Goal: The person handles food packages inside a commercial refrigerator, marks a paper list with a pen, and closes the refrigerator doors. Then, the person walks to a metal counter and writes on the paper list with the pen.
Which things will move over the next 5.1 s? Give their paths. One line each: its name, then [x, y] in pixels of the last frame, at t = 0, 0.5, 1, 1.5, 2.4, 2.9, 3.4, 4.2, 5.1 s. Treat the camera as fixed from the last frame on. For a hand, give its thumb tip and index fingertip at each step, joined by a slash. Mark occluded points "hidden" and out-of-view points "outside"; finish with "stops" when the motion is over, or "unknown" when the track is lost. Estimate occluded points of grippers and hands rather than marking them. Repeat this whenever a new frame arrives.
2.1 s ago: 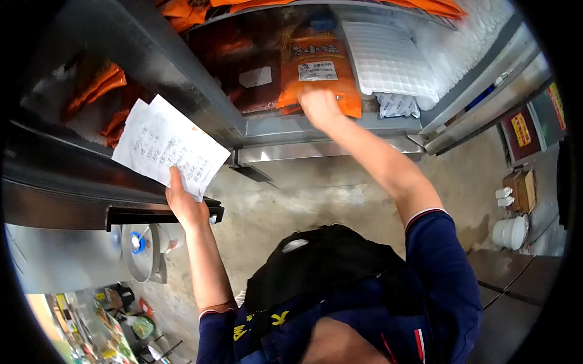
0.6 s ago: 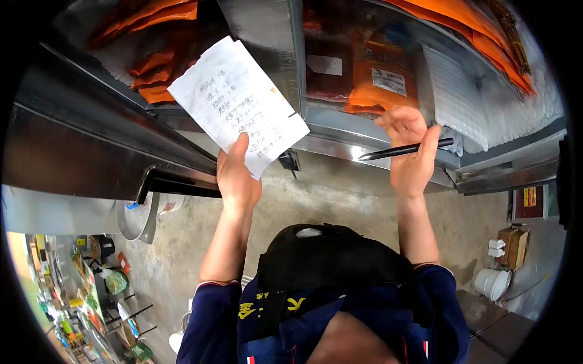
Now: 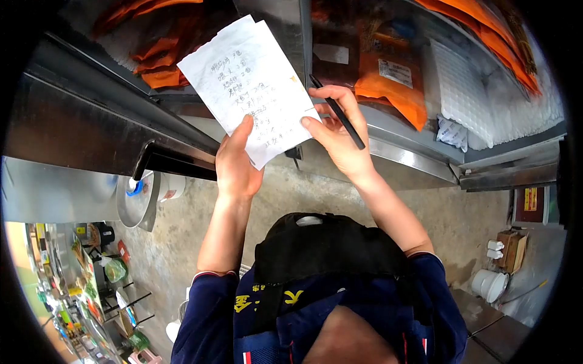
white handwritten paper list: [250, 89] [248, 83] [240, 83] stops
black pen: [338, 112] [337, 112] [340, 124] [331, 149] [328, 155] [328, 152] stops
left hand: [247, 119]/[255, 103] [241, 119]/[251, 100] [258, 126]/[251, 104] stops
right hand: [305, 120]/[316, 96] [303, 111]/[318, 96] [324, 117]/[324, 100] [305, 135]/[311, 130] [304, 137]/[310, 135] [305, 135]/[312, 132] [307, 134]/[314, 132] stops

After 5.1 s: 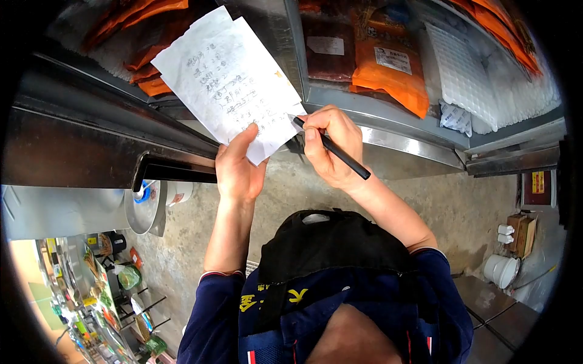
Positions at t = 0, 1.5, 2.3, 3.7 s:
white handwritten paper list: [229, 83] [184, 115] [116, 238] [143, 203]
black pen: [331, 147] [401, 158] [521, 208] [510, 331]
steel refrigerator door (left-hinged): [96, 143] [103, 151] [112, 176] [91, 173]
left hand: [250, 126]/[247, 106] [214, 149]/[218, 141] [135, 251]/[137, 243] [160, 232]/[156, 225]
right hand: [306, 128]/[313, 127] [384, 149]/[384, 141] [504, 205]/[504, 196] unknown

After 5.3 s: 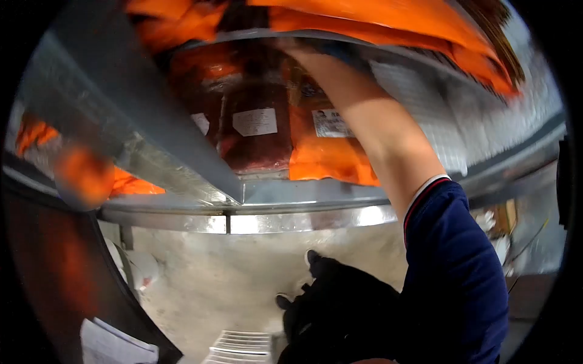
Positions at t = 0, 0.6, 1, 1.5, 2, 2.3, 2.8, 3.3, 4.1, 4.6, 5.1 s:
white handwritten paper list: [117, 346] [132, 348] [128, 346] [123, 351] [124, 354] [123, 354] [118, 351] [117, 349] [117, 350] [120, 359] [116, 358]
clear pack of frozen red meat: hidden hidden hidden hidden hidden hidden [279, 61] [303, 164] [253, 174] [295, 178] [294, 179]
right hand: [268, 31]/[272, 26] [251, 28]/[254, 22] [241, 27]/[244, 21] [236, 36]/[240, 30] [234, 31]/[237, 25] [242, 26]/[246, 20] [267, 33]/[274, 30] [341, 151]/[340, 155] [286, 215]/[279, 180] [260, 245]/[254, 215] [262, 244]/[254, 217]

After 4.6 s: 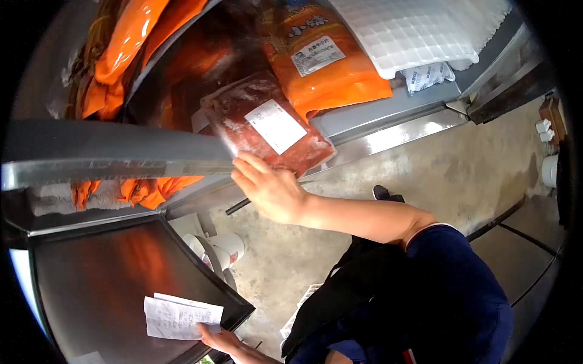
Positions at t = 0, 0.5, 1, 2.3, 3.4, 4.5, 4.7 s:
white handwritten paper list: [182, 318] [180, 318] [180, 316] [194, 315] [236, 313] [256, 329] [285, 318]
clear pack of frozen red meat: [270, 127] [271, 128] [272, 129] [228, 46] [215, 57] hidden hidden
steel refrigerator door (left-hinged): [123, 287] [123, 287] [123, 287] [123, 287] [137, 283] [95, 208] [95, 208]
left hand: [197, 325]/[197, 318] [196, 325]/[198, 317] [196, 322]/[197, 316] [213, 319]/[205, 318] [225, 325]/[225, 320] [269, 337]/[269, 329] [298, 326]/[299, 318]
right hand: [257, 194]/[241, 170] [259, 192]/[242, 172] [263, 189]/[243, 162] [212, 37]/[220, 32] [223, 54]/[225, 39] [469, 170]/[461, 171] [518, 111]/[509, 113]

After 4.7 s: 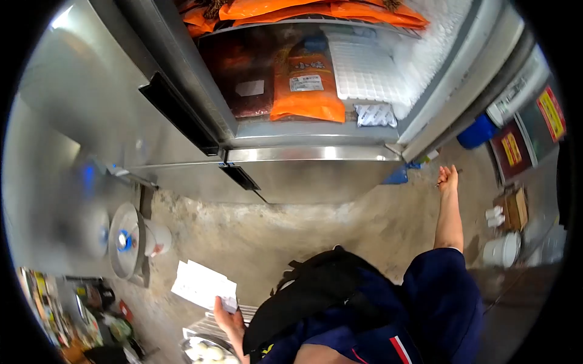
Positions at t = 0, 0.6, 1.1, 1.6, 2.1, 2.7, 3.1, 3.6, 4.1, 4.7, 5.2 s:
white handwritten paper list: [205, 287] [253, 295] [248, 297] [196, 271] [170, 241] [129, 251] [107, 279] [124, 335] [133, 363] outside outside
black pen: [449, 177] hidden hidden [488, 330] outside [138, 202] [88, 197] [97, 303] [110, 307] outside hidden
steel refrigerator door (right-hinged): [469, 105] [457, 119] [463, 137] [504, 210] [352, 323] [109, 241] [69, 185] hidden hidden hidden hidden
left hand: [217, 299]/[218, 293] [265, 315]/[265, 312] [255, 315]/[258, 313] [196, 283]/[197, 280] [162, 259]/[166, 254] [127, 268]/[129, 263] [103, 285]/[105, 282] [120, 338]/[122, 335] outside outside outside
right hand: [452, 164]/[443, 166] [449, 130]/[445, 129] [460, 169]/[456, 169] [502, 318]/[502, 319] outside [135, 195]/[131, 181] [91, 207]/[92, 205] [99, 303]/[96, 306] [111, 310]/[112, 306] outside outside

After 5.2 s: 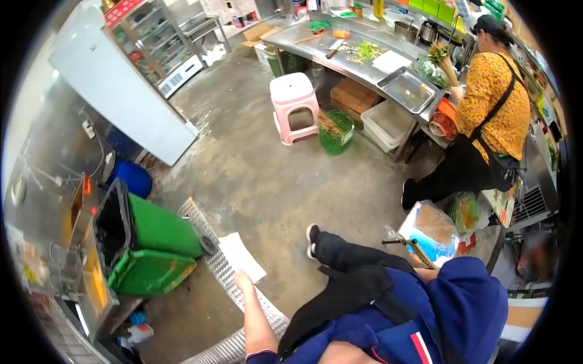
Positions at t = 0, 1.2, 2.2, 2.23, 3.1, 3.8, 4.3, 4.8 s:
white handwritten paper list: [241, 258] [230, 78] [285, 36] [285, 36] [291, 35] [291, 35] [290, 35] [286, 37]
black pen: hidden [312, 97] [329, 44] [328, 44] [298, 25] [284, 30] [278, 31] [287, 28]
left hand: [242, 270]/[242, 271] [226, 75]/[227, 79] [281, 32]/[281, 34] [282, 32]/[281, 34] [278, 31]/[276, 30] [275, 30]/[275, 28] [286, 30]/[290, 29] [281, 33]/[284, 31]
right hand: [404, 267]/[408, 268] [307, 98]/[308, 101] [325, 43]/[325, 46] [325, 43]/[325, 46] [297, 25]/[297, 26] [284, 28]/[286, 29] [279, 29]/[280, 30] [287, 27]/[288, 28]

